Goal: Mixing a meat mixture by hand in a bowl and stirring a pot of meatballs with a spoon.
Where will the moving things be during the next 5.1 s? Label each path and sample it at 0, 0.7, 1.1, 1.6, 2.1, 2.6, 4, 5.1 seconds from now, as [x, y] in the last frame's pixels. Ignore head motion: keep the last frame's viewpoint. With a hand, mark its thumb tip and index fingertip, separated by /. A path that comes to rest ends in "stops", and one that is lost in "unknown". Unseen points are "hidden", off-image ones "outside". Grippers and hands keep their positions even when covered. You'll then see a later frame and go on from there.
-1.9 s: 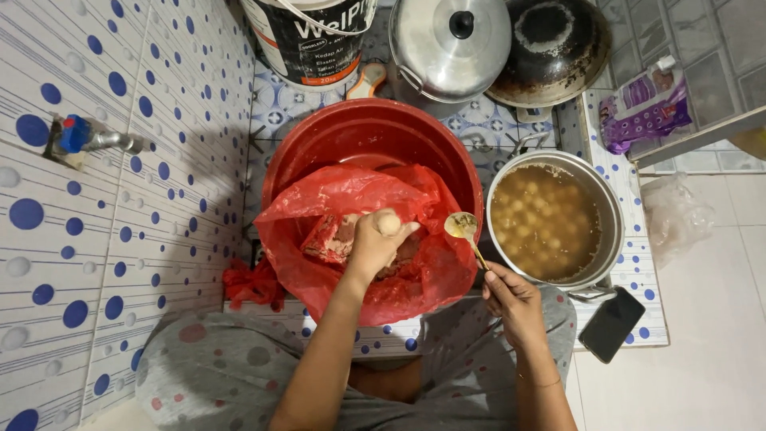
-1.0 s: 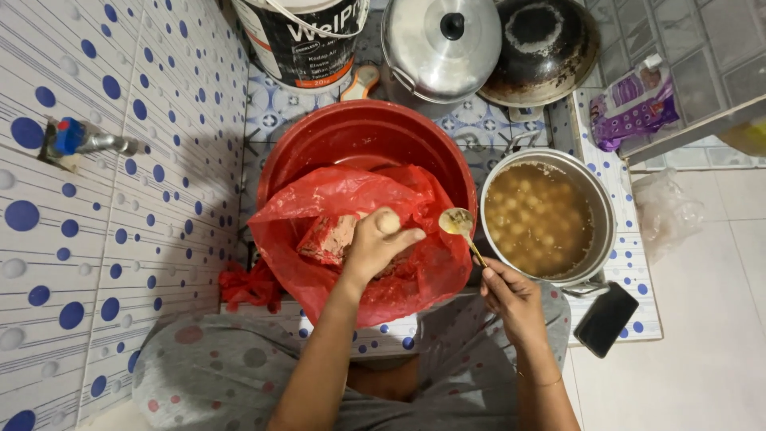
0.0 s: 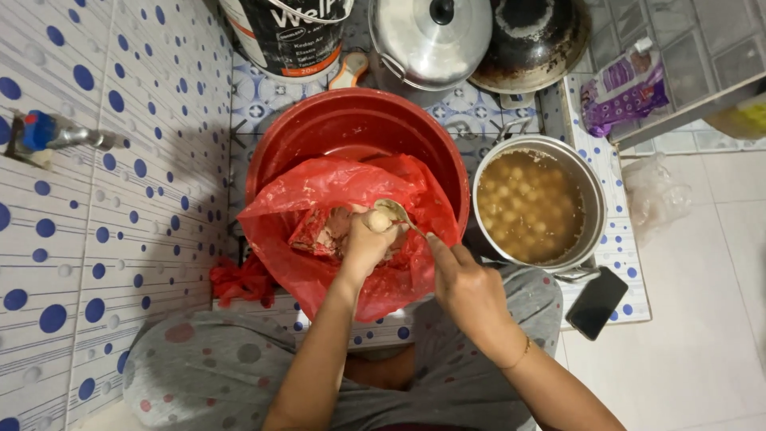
gold metal spoon: [405, 220] [544, 198] [522, 185] [552, 188] [568, 215] [522, 191] [538, 200] [405, 178]
pale raw meatball: [379, 220] [533, 183] [507, 179] hidden hidden hidden hidden hidden
pale raw meatball: hidden hidden hidden hidden hidden [369, 248] [357, 220] [348, 215]
left hand: [405, 226]/[398, 223] [391, 244]/[391, 245] [390, 243]/[386, 240] [368, 244]/[371, 233] [370, 253]/[366, 243] [366, 231]/[368, 233] [388, 220]/[375, 222] [366, 209]/[367, 214]
right hand: [441, 258]/[427, 241] [557, 216]/[554, 212] [536, 199]/[529, 193] [565, 208]/[561, 206] [584, 238]/[580, 230] [541, 210]/[530, 197] [547, 233]/[544, 223] [429, 188]/[429, 187]

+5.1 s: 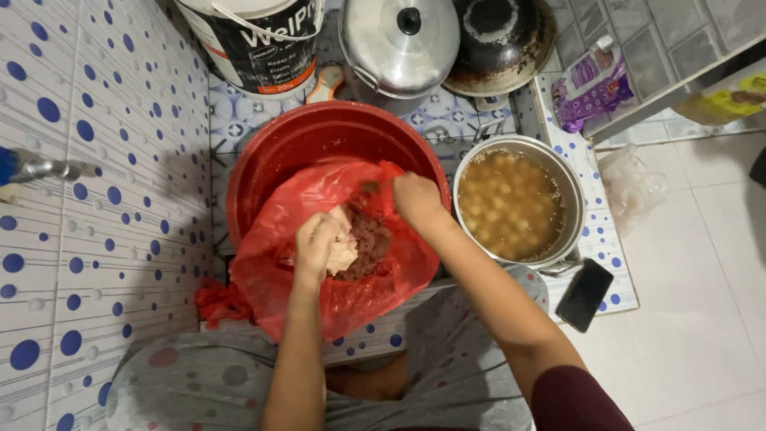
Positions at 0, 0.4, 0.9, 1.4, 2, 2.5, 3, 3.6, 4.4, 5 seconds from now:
gold metal spoon: [381, 187] [432, 222] [447, 215] [484, 218] [405, 287] [436, 248] [437, 248] [441, 248] [444, 245] [426, 223]
pale raw meatball: [323, 227] [332, 227] [341, 229] [340, 221] [336, 223] [343, 222] [348, 219] [350, 221] [349, 219] [360, 223]
left hand: [340, 221]/[343, 226] [361, 232]/[348, 232] [375, 228]/[361, 220] [362, 220]/[355, 220] [363, 226]/[353, 219] [371, 227]/[359, 214] [365, 217]/[367, 222] [379, 222]/[363, 226] [375, 220]/[361, 218] [388, 230]/[378, 219]
right hand: [405, 195]/[405, 194] [460, 243]/[452, 234] [465, 240]/[461, 230] [489, 231]/[489, 221] [440, 308]/[428, 297] [465, 284]/[454, 268] [465, 283]/[456, 268] [468, 283]/[458, 268] [472, 283]/[461, 267] [463, 267]/[454, 245]

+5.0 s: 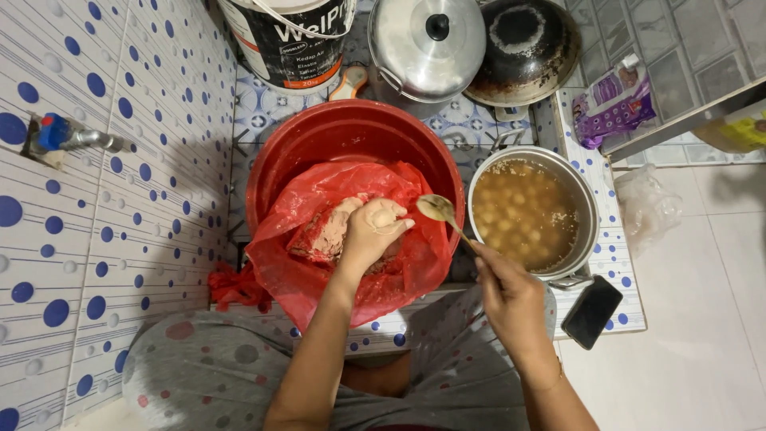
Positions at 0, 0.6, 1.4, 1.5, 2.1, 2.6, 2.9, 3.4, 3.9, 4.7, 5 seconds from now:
gold metal spoon: [450, 220] [409, 219] [509, 230] [552, 230] [572, 223] [527, 221] stops
pale raw meatball: [382, 217] [378, 220] [497, 209] [540, 212] hidden hidden hidden hidden hidden hidden hidden
pale raw meatball: hidden hidden hidden hidden hidden hidden hidden [376, 242] [357, 220] [357, 220] [347, 214]
left hand: [408, 226]/[400, 214] [406, 220]/[397, 223] [385, 236]/[387, 241] [382, 237]/[384, 243] [374, 236]/[371, 232] [373, 252]/[372, 230] [369, 244]/[372, 242] [387, 261]/[374, 238] [361, 197]/[365, 208] [339, 194]/[359, 222] [374, 210]/[367, 203]
right hand: [482, 266]/[476, 244] [445, 254]/[431, 238] [532, 256]/[527, 250] [563, 252]/[562, 246] [584, 244]/[580, 236] [538, 252]/[536, 235] stops

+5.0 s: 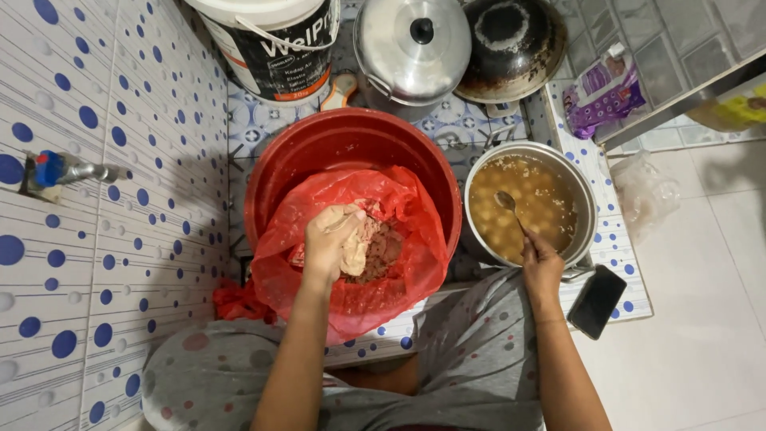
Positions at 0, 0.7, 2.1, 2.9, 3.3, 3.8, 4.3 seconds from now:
gold metal spoon: [515, 213] [513, 212] [513, 205] [419, 209] stops
pale raw meatball: [336, 220] [338, 225] [351, 230] [357, 228] stops
left hand: [362, 214]/[355, 208] [340, 201]/[358, 227] [379, 231]/[366, 238] [384, 235]/[376, 231] [381, 223]/[371, 225] [388, 233]/[378, 225] [376, 213]/[372, 237]
right hand: [526, 242]/[524, 230] [525, 243]/[524, 231] [525, 237]/[524, 227] [449, 242]/[442, 228] stops

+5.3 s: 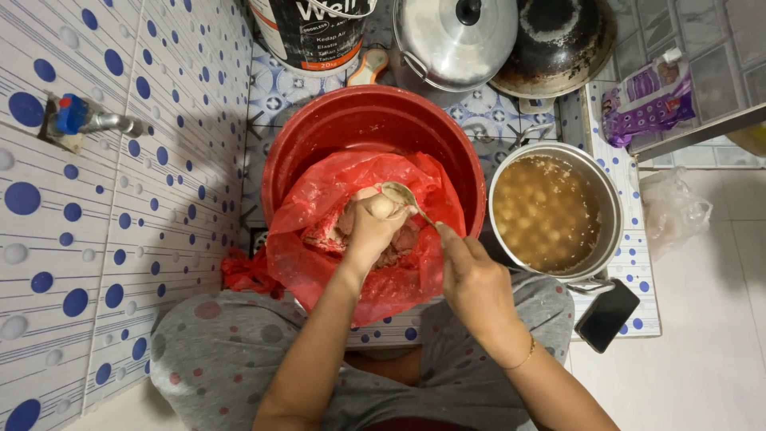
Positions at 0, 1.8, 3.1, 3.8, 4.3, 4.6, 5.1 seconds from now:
gold metal spoon: [414, 207] [556, 217] [555, 216] [554, 220] [550, 216] stops
pale raw meatball: hidden hidden [387, 216] [390, 211] [372, 205] [368, 195] [359, 202]
left hand: [418, 208]/[406, 209] [395, 235]/[386, 214] [394, 187]/[399, 204] [405, 209]/[396, 209] [405, 212]/[392, 209] [401, 203]/[389, 202] [393, 211]/[383, 199]
right hand: [448, 247]/[435, 229] [563, 247]/[561, 236] stops

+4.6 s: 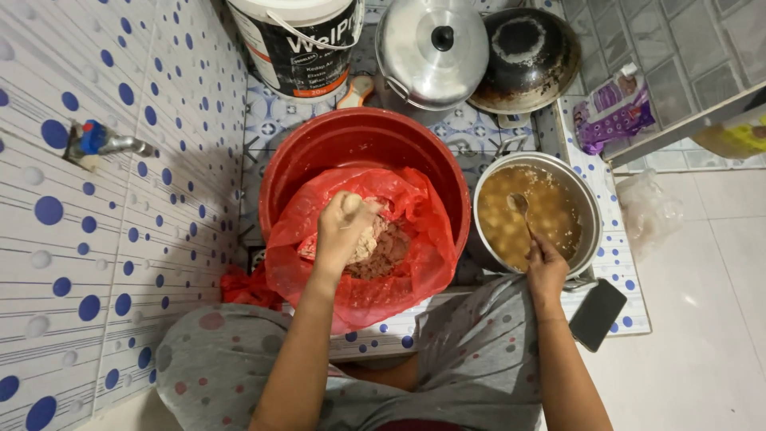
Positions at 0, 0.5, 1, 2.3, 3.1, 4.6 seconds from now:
gold metal spoon: [524, 217] [527, 215] [546, 210] [414, 200] [389, 203] [565, 204]
pale raw meatball: [352, 205] [344, 212] [352, 218] [358, 220] [369, 218] hidden
left hand: [382, 210]/[372, 210] [376, 218]/[367, 208] [372, 208]/[372, 214] [380, 219]/[366, 221] [395, 221]/[387, 218] [385, 233]/[378, 230]
right hand: [534, 246]/[533, 236] [537, 244]/[535, 233] [553, 241]/[553, 231] [441, 233]/[435, 218] [431, 238]/[412, 222] [571, 230]/[572, 220]

